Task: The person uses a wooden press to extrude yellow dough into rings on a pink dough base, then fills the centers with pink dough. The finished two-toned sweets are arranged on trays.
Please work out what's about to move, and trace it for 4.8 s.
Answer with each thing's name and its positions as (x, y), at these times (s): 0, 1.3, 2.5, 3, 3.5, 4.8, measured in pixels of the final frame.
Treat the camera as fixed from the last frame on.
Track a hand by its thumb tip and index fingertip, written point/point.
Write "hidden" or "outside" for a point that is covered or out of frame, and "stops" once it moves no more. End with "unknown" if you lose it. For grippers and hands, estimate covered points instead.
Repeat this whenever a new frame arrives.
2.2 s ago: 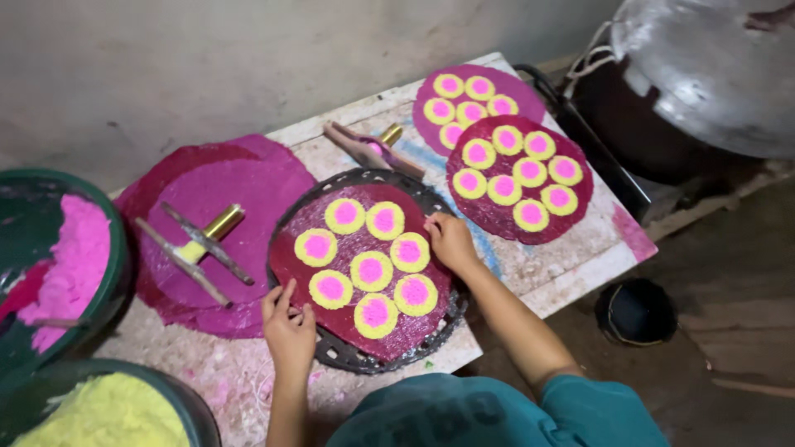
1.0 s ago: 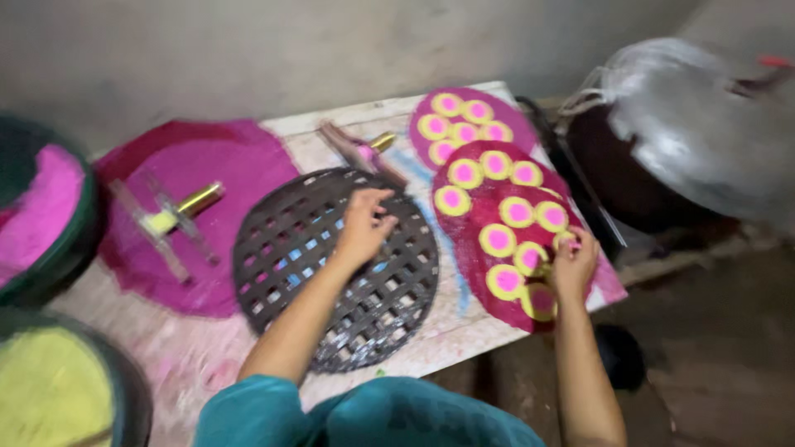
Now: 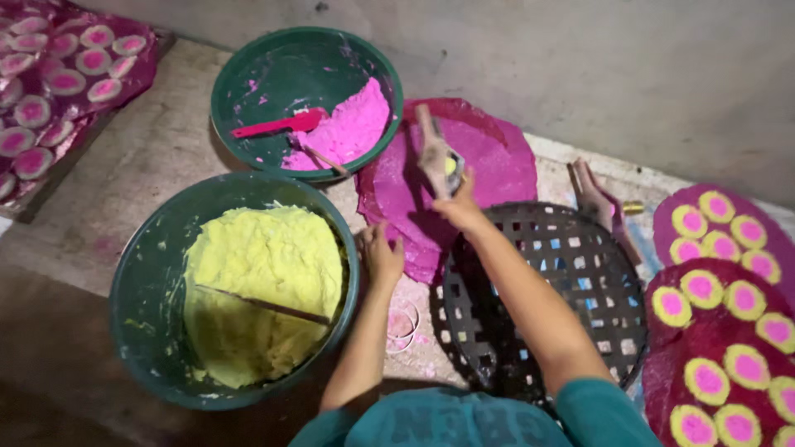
wooden press with yellow dough: (437, 161) (780, 369) (784, 400) (753, 379) (743, 382) (578, 309)
round pink mesh mat: (453, 180) (569, 203) (549, 313) (545, 321) (550, 317) (546, 297)
left hand: (401, 234)/(383, 214) (558, 130)/(563, 124) (493, 275)/(487, 249) (482, 282)/(478, 257) (510, 255)/(502, 234) (499, 279)/(486, 262)
right hand: (432, 198)/(471, 165) (708, 427)/(763, 400) outside/(773, 438) (690, 436)/(752, 404) (685, 440)/(742, 405) (628, 361)/(567, 353)

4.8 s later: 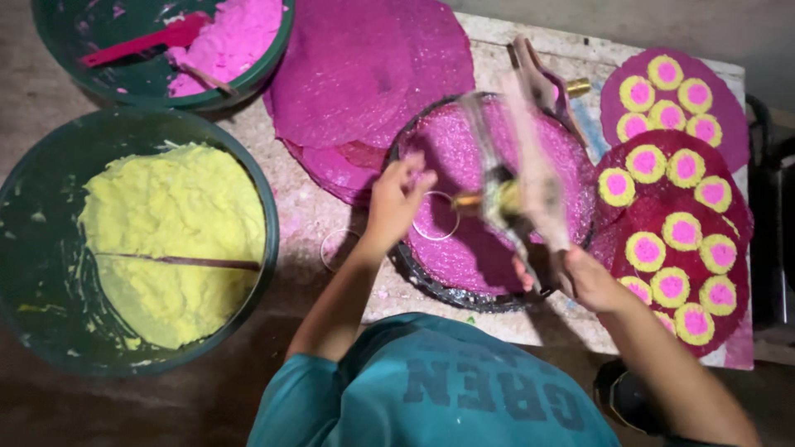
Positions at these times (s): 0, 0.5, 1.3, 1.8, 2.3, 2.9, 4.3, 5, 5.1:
wooden press with yellow dough: (522, 199) (464, 190) (440, 177) (476, 173) (573, 166) (588, 164) (455, 141) (572, 120) (592, 134)
thin white ring mold: (435, 216) (435, 216) (435, 216) (435, 216) (442, 205) (457, 151) (454, 169) stops
left hand: (436, 182)/(421, 164) (351, 124)/(378, 132) (335, 112)/(361, 129) (379, 124)/(402, 131) (447, 240)/(427, 176) (449, 167)/(442, 115) (387, 77)/(391, 96) (466, 180)/(437, 132) (473, 190)/(448, 131)
right hand: (571, 246)/(513, 246) (514, 189)/(515, 236) (472, 193)/(475, 202) (519, 187)/(533, 209) (607, 209)/(554, 231) (624, 209)/(569, 229) (487, 152)/(495, 167) (610, 150)/(585, 187) (628, 169)/(587, 198)

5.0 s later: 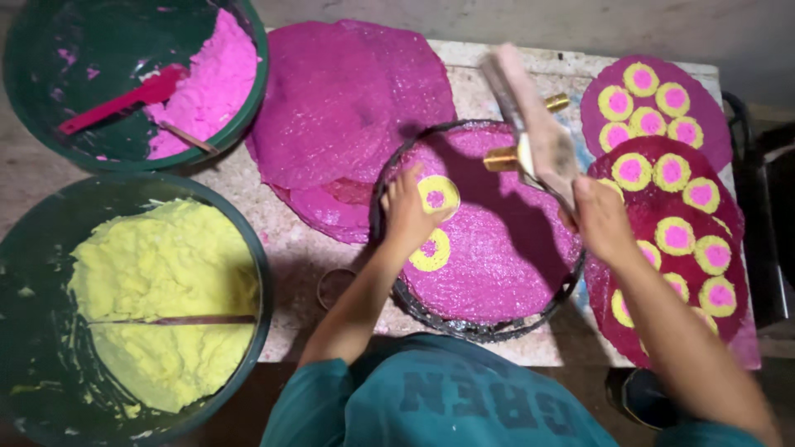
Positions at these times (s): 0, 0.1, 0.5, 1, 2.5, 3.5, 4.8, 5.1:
wooden press with yellow dough: (544, 149) (565, 161) (643, 206) (550, 399) outside outside outside outside
thin white ring mold: (436, 197) (441, 196) (475, 147) (458, 135) stops
long flat wooden dough spatula: (176, 320) (176, 320) (176, 320) (176, 320) (105, 303) (96, 240) outside (12, 222)
left hand: (450, 212)/(416, 169) (458, 222)/(427, 167) (503, 186)/(486, 112) (571, 413)/(591, 389) outside outside outside outside
right hand: (583, 177)/(566, 212) (604, 193)/(570, 222) (651, 258)/(606, 263) (598, 418)/(617, 353) (127, 313)/(118, 294) (117, 280)/(109, 256) outside (48, 265)/(46, 237)

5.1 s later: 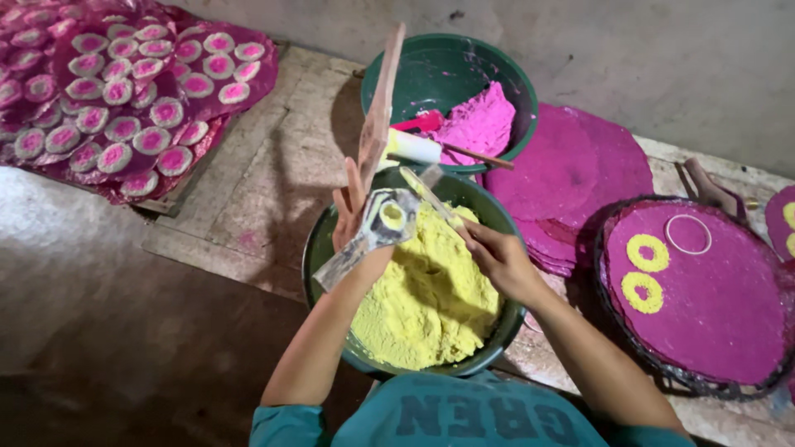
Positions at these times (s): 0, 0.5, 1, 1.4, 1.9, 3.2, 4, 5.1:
wooden press with yellow dough: (385, 199) (370, 196) (385, 199) (407, 190) (419, 207) (348, 243) (381, 249) (371, 213)
long flat wooden dough spatula: (441, 209) (481, 163) (464, 177) (458, 192) (460, 205) (439, 260) (460, 271) (442, 216)
left hand: (388, 226)/(378, 185) (373, 241)/(376, 222) (394, 251)/(397, 237) (429, 238)/(428, 223) (437, 260)/(435, 243) (359, 234)/(341, 200) (405, 269)/(395, 229) (386, 216)/(367, 180)
right hand: (466, 244)/(457, 225) (527, 200)/(513, 175) (501, 212)/(489, 181) (480, 231)/(483, 205) (488, 234)/(475, 214) (470, 270)/(449, 261) (529, 291)/(505, 264) (495, 261)/(479, 216)

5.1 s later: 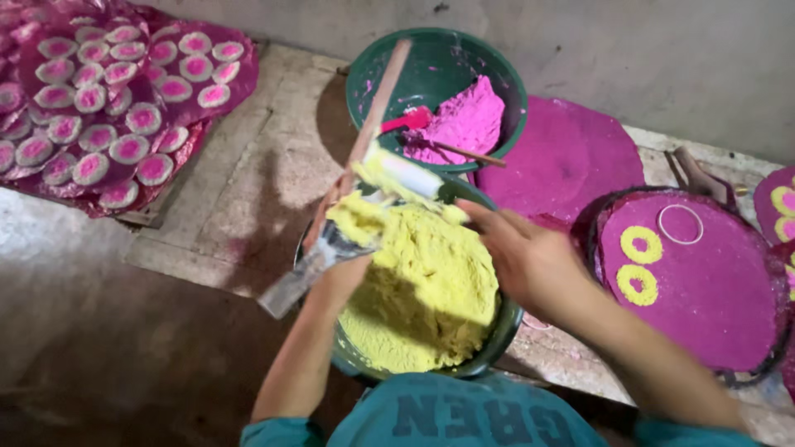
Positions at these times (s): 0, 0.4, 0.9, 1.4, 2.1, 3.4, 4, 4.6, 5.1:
wooden press with yellow dough: (356, 205) (362, 202) (341, 170) (625, 321) outside outside outside (771, 280) (736, 279)
black woven round tray: (689, 283) (689, 283) (689, 283) (689, 283) (689, 283) (752, 288) (754, 278) stops
round pink mesh mat: (691, 281) (691, 281) (691, 281) (691, 281) (691, 281) (749, 288) (753, 280) stops
long flat wooden dough spatula: (429, 205) (430, 244) (415, 286) (444, 339) stops
left hand: (372, 207)/(351, 171) (382, 216)/(374, 177) (368, 180)/(351, 161) (567, 357)/(581, 323) outside (675, 307)/(662, 260) (732, 284)/(707, 247) (685, 195)/(708, 201) (650, 207)/(663, 211)
right hand: (482, 248)/(464, 204) (462, 276)/(450, 255) (450, 317)/(434, 297) (788, 306)/(758, 239) outside outside outside/(786, 376) outside/(783, 348) (780, 299)/(776, 345)

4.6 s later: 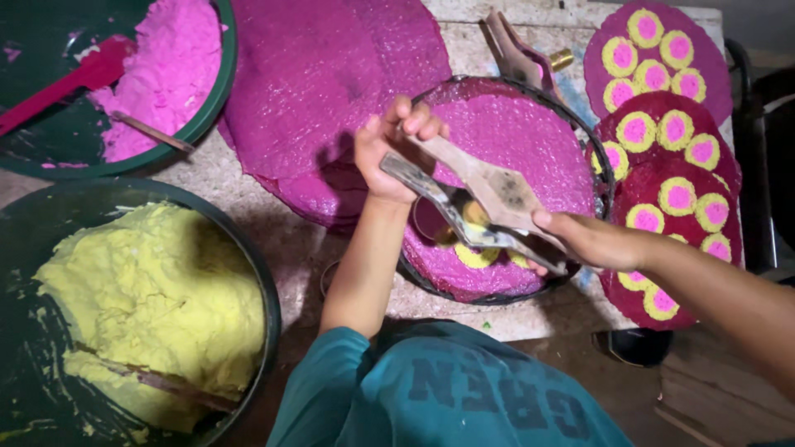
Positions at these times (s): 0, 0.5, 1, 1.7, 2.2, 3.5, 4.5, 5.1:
wooden press with yellow dough: (491, 201) (465, 204) (452, 193) (608, 164) (650, 215) (614, 211) (444, 194) (425, 188)
thin white ring mold: (435, 219) (435, 219) (435, 219) (450, 204) (461, 192) (440, 193) (423, 207) (423, 207)
left hand: (370, 120)/(399, 121) (362, 133)/(376, 135) (353, 105)/(367, 118) (444, 196)/(437, 136) (446, 218)/(441, 143) (436, 220)/(437, 214) (339, 134)/(363, 153) (322, 124)/(345, 148)
right hand: (544, 213)/(527, 255) (505, 217)/(516, 259) (490, 212)/(492, 235) (651, 220)/(600, 197) (669, 267)/(598, 244) (646, 260)/(581, 235) (480, 201)/(489, 222) (460, 200)/(464, 210)

